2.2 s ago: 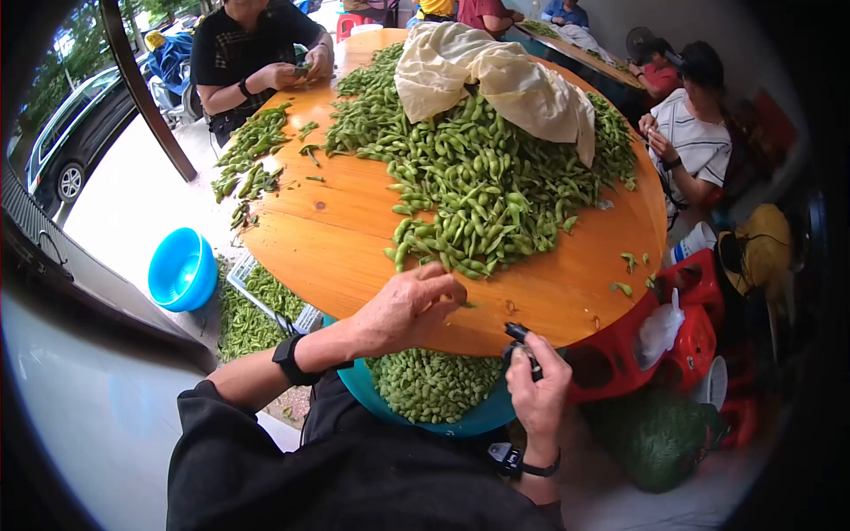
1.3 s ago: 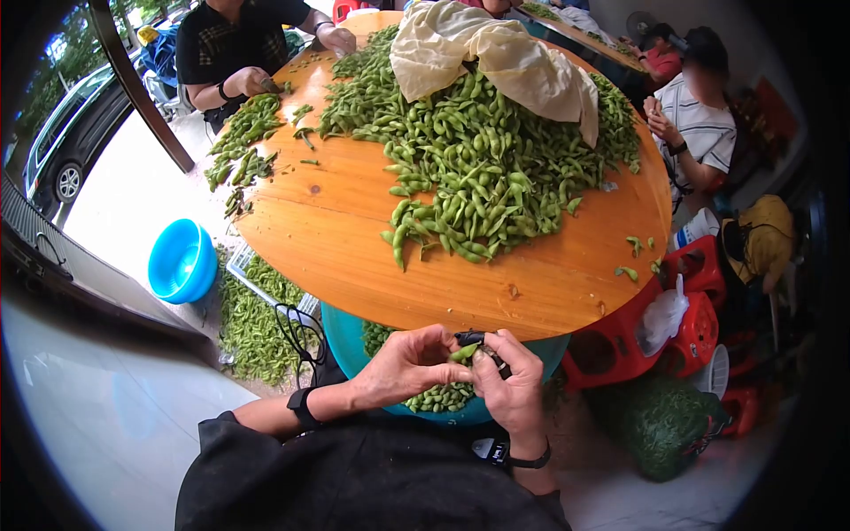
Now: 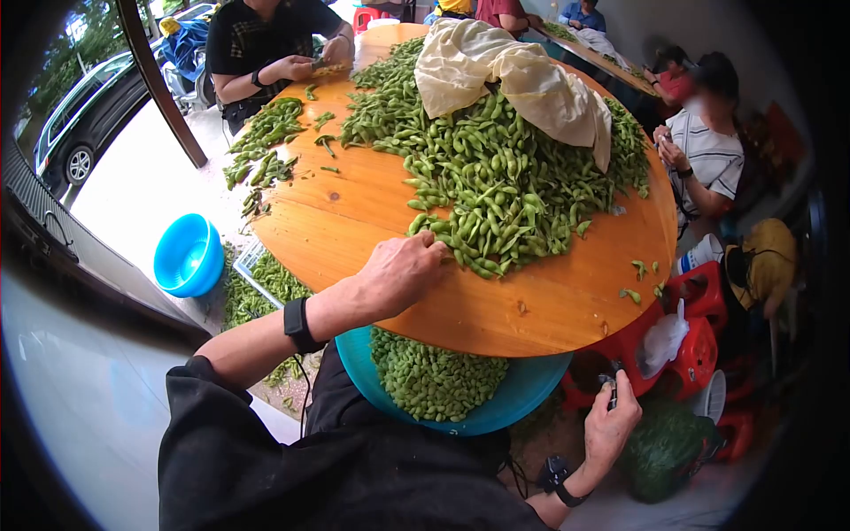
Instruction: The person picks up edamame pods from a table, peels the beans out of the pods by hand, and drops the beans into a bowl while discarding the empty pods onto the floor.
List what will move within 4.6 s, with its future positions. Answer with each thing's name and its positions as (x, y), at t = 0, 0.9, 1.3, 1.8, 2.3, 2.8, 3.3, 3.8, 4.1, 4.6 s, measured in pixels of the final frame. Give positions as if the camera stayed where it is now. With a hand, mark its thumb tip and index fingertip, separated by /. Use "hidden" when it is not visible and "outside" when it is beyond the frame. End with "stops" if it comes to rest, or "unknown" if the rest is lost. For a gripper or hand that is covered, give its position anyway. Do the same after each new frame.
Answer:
small black peeling tool: (610, 385) (588, 363) (535, 354) (494, 339) (485, 347) (491, 371) (484, 342) (495, 336) (501, 354) (495, 358)
green edamame pod: hidden hidden (477, 273) (472, 323) (477, 348) (475, 360) (473, 341) (476, 335) (485, 348) (476, 359)
left hand: (442, 268)/(436, 256) (446, 250)/(452, 239) (467, 278)/(463, 270) (454, 332)/(453, 323) (463, 357)/(461, 343) (478, 372)/(477, 354) (462, 342)/(486, 336) (486, 362)/(486, 349) (476, 347)/(484, 363) (471, 361)/(475, 367)
right hand: (608, 387)/(618, 371) (586, 372)/(591, 356) (532, 365)/(533, 350) (493, 345)/(487, 327) (487, 358)/(478, 342) (481, 381)/(478, 366) (478, 355)/(485, 340) (485, 352)/(492, 338) (495, 362)/(491, 354) (487, 371)/(490, 358)

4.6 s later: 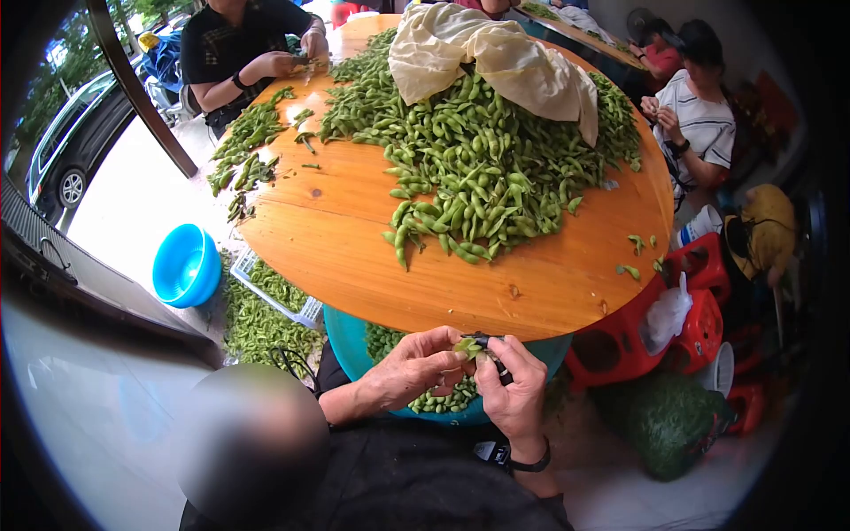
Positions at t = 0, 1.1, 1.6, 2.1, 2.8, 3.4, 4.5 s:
small black peeling tool: (487, 345) (546, 342) (479, 327) (483, 347) (475, 331) (487, 328) (628, 369)
green edamame pod: (401, 255) (392, 242) (473, 327) (474, 348) (460, 334) (471, 326) (608, 369)
left hand: (462, 350)/(468, 356) (393, 250)/(393, 237) (457, 339)/(455, 335) (465, 354)/(473, 342) (449, 338)/(479, 323) (471, 333)/(482, 323) (426, 351)/(436, 344)
right hand: (480, 360)/(482, 346) (546, 352)/(547, 337) (481, 339)/(470, 322) (477, 358)/(470, 349) (469, 348)/(472, 331) (485, 345)/(490, 333) (623, 381)/(625, 369)

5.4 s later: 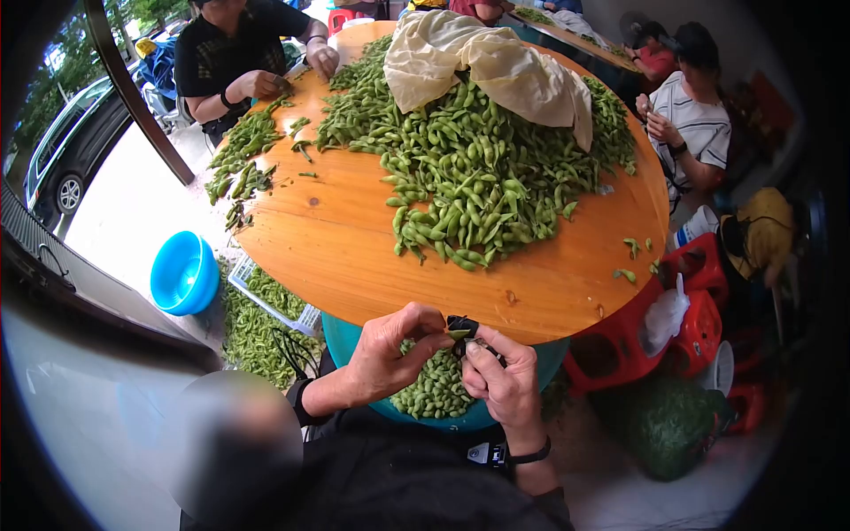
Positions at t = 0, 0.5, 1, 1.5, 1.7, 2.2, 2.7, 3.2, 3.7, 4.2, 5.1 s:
small black peeling tool: (465, 331) (471, 344) (467, 348) (462, 340) (469, 338) (597, 392) (568, 367) (472, 328) (471, 346) (471, 355) (466, 356)
green edamame pod: (457, 333) (466, 351) (461, 352) (449, 346) (454, 343) (564, 394) hidden hidden hidden hidden hidden
green edamame pod: hidden hidden hidden hidden hidden hidden (397, 215) (456, 334) (461, 351) (456, 362) (444, 361)
left hand: (445, 339)/(439, 328) (454, 355)/(460, 332) (447, 354)/(461, 330) (440, 348)/(463, 321) (445, 350)/(464, 322) (402, 313)/(406, 311) (389, 238)/(387, 229) (443, 339)/(448, 337) (452, 355)/(450, 357) (462, 369)/(449, 376) (444, 367)/(465, 370)
right hand: (471, 348)/(458, 329) (472, 355)/(463, 349) (468, 359)/(467, 342) (460, 355)/(462, 342) (470, 351)/(472, 340) (593, 397)/(597, 378) (566, 375)/(567, 360) (472, 346)/(469, 328) (473, 358)/(473, 350) (473, 367)/(472, 359) (468, 372)/(471, 361)

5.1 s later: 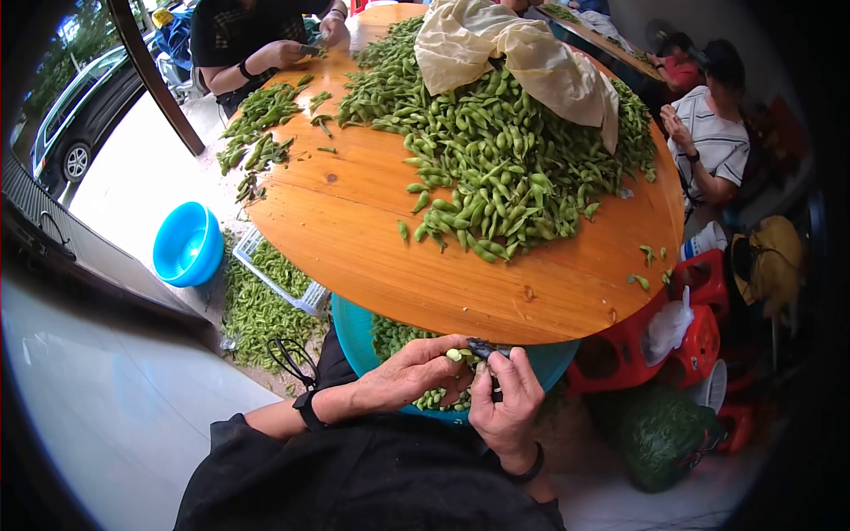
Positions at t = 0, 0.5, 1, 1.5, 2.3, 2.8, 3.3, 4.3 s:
small black peeling tool: (483, 350) (487, 351) (597, 360) (612, 362) (510, 319) (492, 327) (496, 346) (493, 335)
green edamame pod: (461, 354) (467, 352) (574, 356) hidden hidden hidden hidden hidden
green edamame pod: hidden hidden hidden hidden (499, 305) (488, 325) (491, 347) (475, 334)
left hand: (462, 361)/(482, 365) (457, 352)/(480, 339) (446, 409)/(466, 402) (446, 220)/(446, 216) (479, 315)/(478, 308) (476, 339)/(468, 333) (482, 359)/(485, 337) (469, 339)/(495, 325)
right hand: (484, 367)/(489, 356) (486, 368)/(491, 355) (588, 374)/(596, 363) (611, 369)/(619, 354) (512, 329)/(504, 310) (495, 342)/(482, 327) (493, 358)/(485, 352) (488, 351)/(491, 335)

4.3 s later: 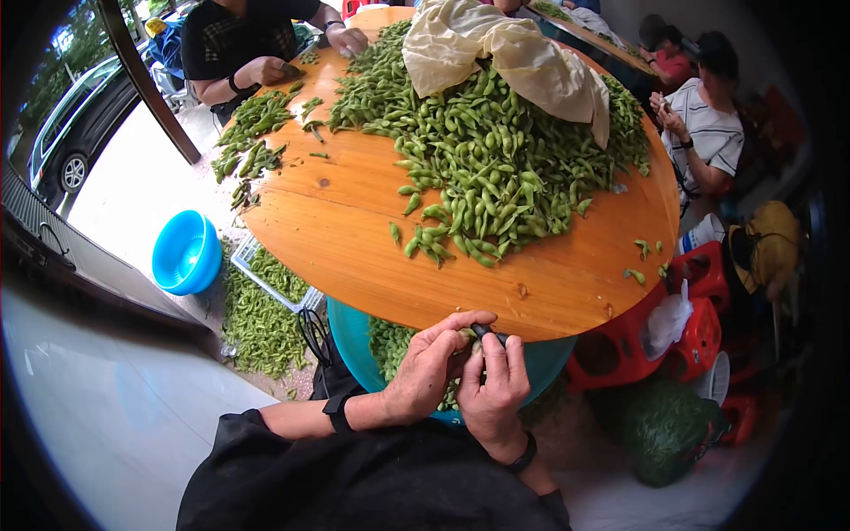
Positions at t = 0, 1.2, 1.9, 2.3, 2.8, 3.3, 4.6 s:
small black peeling tool: (486, 333) (505, 340) (614, 387) (557, 342) (501, 293) (489, 311) (503, 328)
green edamame pod: (467, 333) (491, 352) (568, 404) hidden hidden hidden hidden
green edamame pod: hidden hidden hidden (489, 248) (501, 289) (487, 306) (490, 321)
left hand: (462, 338)/(488, 323) (475, 363)/(489, 354) (457, 307)/(477, 294) (463, 256)/(481, 250) (484, 299)/(480, 293) (474, 316)/(464, 301) (484, 325)/(487, 317)
right hand: (481, 349)/(484, 334) (505, 357)/(509, 343) (610, 400)/(614, 383) (559, 352)/(560, 336) (505, 307)/(492, 287) (497, 323)/(483, 312) (496, 339)/(498, 323)

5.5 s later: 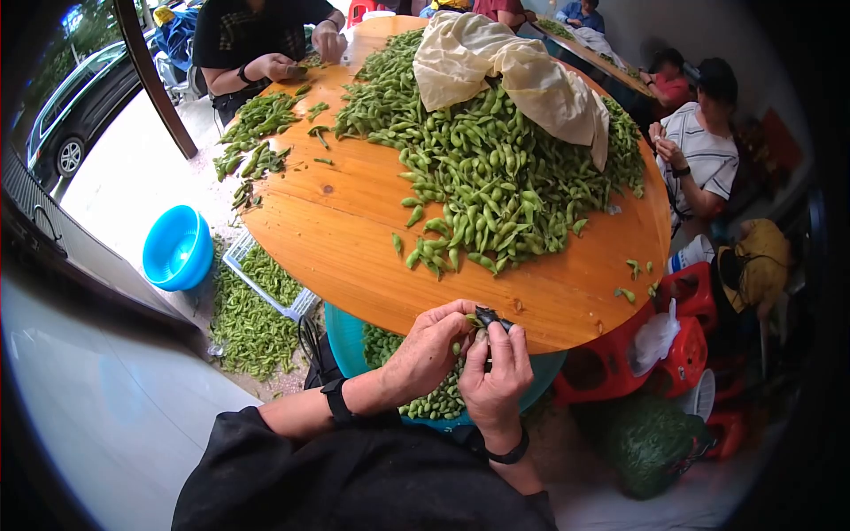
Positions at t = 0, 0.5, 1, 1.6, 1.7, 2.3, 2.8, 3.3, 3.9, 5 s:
small black peeling tool: (490, 320) (494, 328) (599, 400) (530, 326) (516, 325) (492, 340) (498, 340) (491, 337) (493, 339) (499, 327)
green edamame pod: (473, 320) (481, 332) (551, 419) hidden hidden hidden hidden hidden hidden hidden
green edamame pod: hidden hidden hidden (517, 312) (509, 319) (491, 344) (483, 337) (476, 341) (475, 348) hidden
left hand: (468, 323)/(485, 313) (474, 330)/(491, 333) (467, 303)/(479, 290) (501, 313)/(499, 308) (497, 328)/(493, 325) (478, 358)/(471, 365) (475, 336)/(465, 347) (466, 343)/(483, 344) (459, 353)/(481, 343) (483, 331)/(476, 322)
right hand: (485, 334)/(491, 320) (492, 343)/(497, 332) (599, 405)/(600, 392) (529, 338)/(524, 323) (518, 339)/(510, 320) (495, 353)/(485, 343) (490, 352)/(489, 346) (488, 351)/(494, 338) (492, 354)/(495, 341) (504, 339)/(495, 318)

